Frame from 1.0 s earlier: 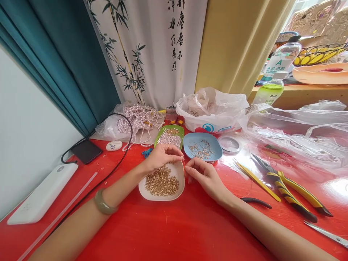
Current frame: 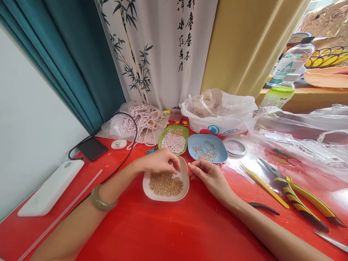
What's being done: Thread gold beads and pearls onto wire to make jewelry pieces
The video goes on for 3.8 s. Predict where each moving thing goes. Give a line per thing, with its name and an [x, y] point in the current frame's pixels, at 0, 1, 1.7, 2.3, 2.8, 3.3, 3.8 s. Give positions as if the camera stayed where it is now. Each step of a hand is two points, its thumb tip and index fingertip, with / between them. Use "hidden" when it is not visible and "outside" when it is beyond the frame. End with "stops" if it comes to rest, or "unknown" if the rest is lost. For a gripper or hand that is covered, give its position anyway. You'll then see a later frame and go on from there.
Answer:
thin wire with pearls and gold beads: [189, 165] [189, 165] [190, 164] [190, 164] [190, 164] [193, 160] [196, 158]
left hand: [177, 173]/[181, 173] [184, 164]/[183, 166] [185, 156]/[182, 156] [185, 157]/[182, 158] [186, 158]/[184, 158] [171, 145]/[174, 143] [165, 145]/[171, 145]
right hand: [190, 165]/[190, 172] [190, 165]/[190, 171] [192, 165]/[192, 171] [192, 165]/[192, 171] [191, 166]/[192, 171] [194, 161]/[194, 168] [197, 158]/[197, 166]

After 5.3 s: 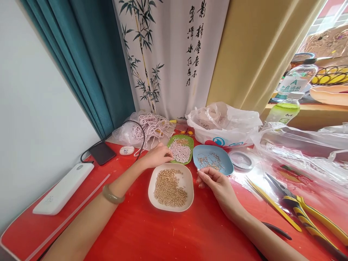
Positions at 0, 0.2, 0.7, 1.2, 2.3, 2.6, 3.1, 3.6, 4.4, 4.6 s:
left hand: [172, 159]/[173, 162] [171, 161]/[173, 163] [190, 164]/[190, 163] [191, 167]/[189, 165] [190, 167]/[188, 165] [192, 170]/[190, 166] [191, 170]/[189, 166] [193, 172]/[194, 171] [194, 171]/[195, 172] [185, 165]/[186, 167]

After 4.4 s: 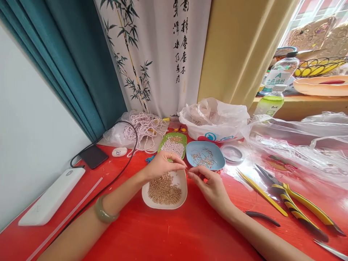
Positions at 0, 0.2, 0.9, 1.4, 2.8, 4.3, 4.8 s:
left hand: [186, 167]/[187, 168] [177, 162]/[179, 164] [177, 174]/[178, 176] [184, 166]/[183, 165] [186, 161]/[186, 163] [186, 161]/[186, 160] [186, 164]/[184, 161]
right hand: [191, 172]/[188, 176] [192, 171]/[190, 176] [191, 171]/[189, 175] [192, 173]/[190, 178] [192, 171]/[191, 176] [193, 168]/[195, 176] [191, 172]/[195, 180]

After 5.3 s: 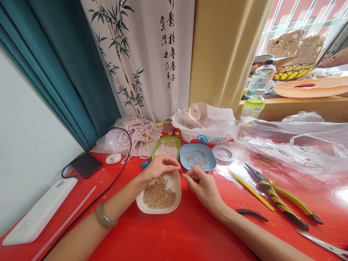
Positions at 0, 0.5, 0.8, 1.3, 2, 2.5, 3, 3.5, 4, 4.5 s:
left hand: [180, 168]/[179, 166] [182, 172]/[182, 172] [179, 171]/[181, 171] [164, 182]/[168, 185] [163, 182]/[165, 186] [169, 178]/[172, 178] [176, 175]/[175, 174] [177, 174]/[177, 173] [177, 174]/[177, 173] [175, 175]/[180, 169]
right hand: [184, 174]/[188, 182] [182, 175]/[182, 175] [182, 176]/[181, 181] [183, 175]/[182, 178] [183, 175]/[182, 179] [182, 177]/[182, 181] [184, 180]/[184, 187] [188, 181]/[189, 187] [188, 181]/[189, 187] [183, 177]/[184, 184]

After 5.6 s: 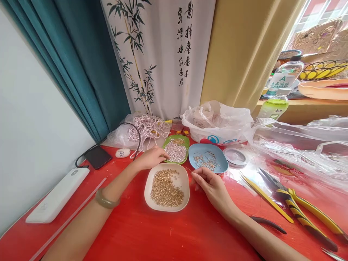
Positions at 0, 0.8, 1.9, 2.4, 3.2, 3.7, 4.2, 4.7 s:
left hand: [165, 159]/[170, 160] [163, 150]/[170, 149] [143, 143]/[144, 142] [167, 152]/[168, 152] [186, 167]/[186, 164] [186, 167]/[186, 165] [188, 168]/[188, 166] [190, 173]/[190, 172]

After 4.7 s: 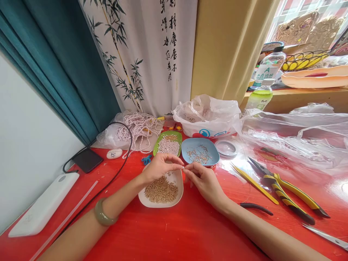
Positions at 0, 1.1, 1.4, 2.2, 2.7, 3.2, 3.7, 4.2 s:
thin wire with pearls and gold beads: [184, 169] [205, 167] [202, 167] [198, 175] [191, 178] [187, 181] [195, 188] [192, 195]
left hand: [183, 167]/[183, 166] [210, 150]/[213, 153] [207, 162]/[213, 157] [197, 187]/[206, 172] [191, 160]/[204, 163] [193, 169]/[203, 174] [203, 181]/[208, 175] [204, 183]/[205, 182]
right hand: [184, 170]/[184, 175] [222, 120]/[217, 122] [227, 128]/[224, 129] [226, 128]/[224, 128] [220, 128]/[216, 129] [216, 131]/[211, 133] [216, 131]/[211, 133] [211, 134]/[207, 136]

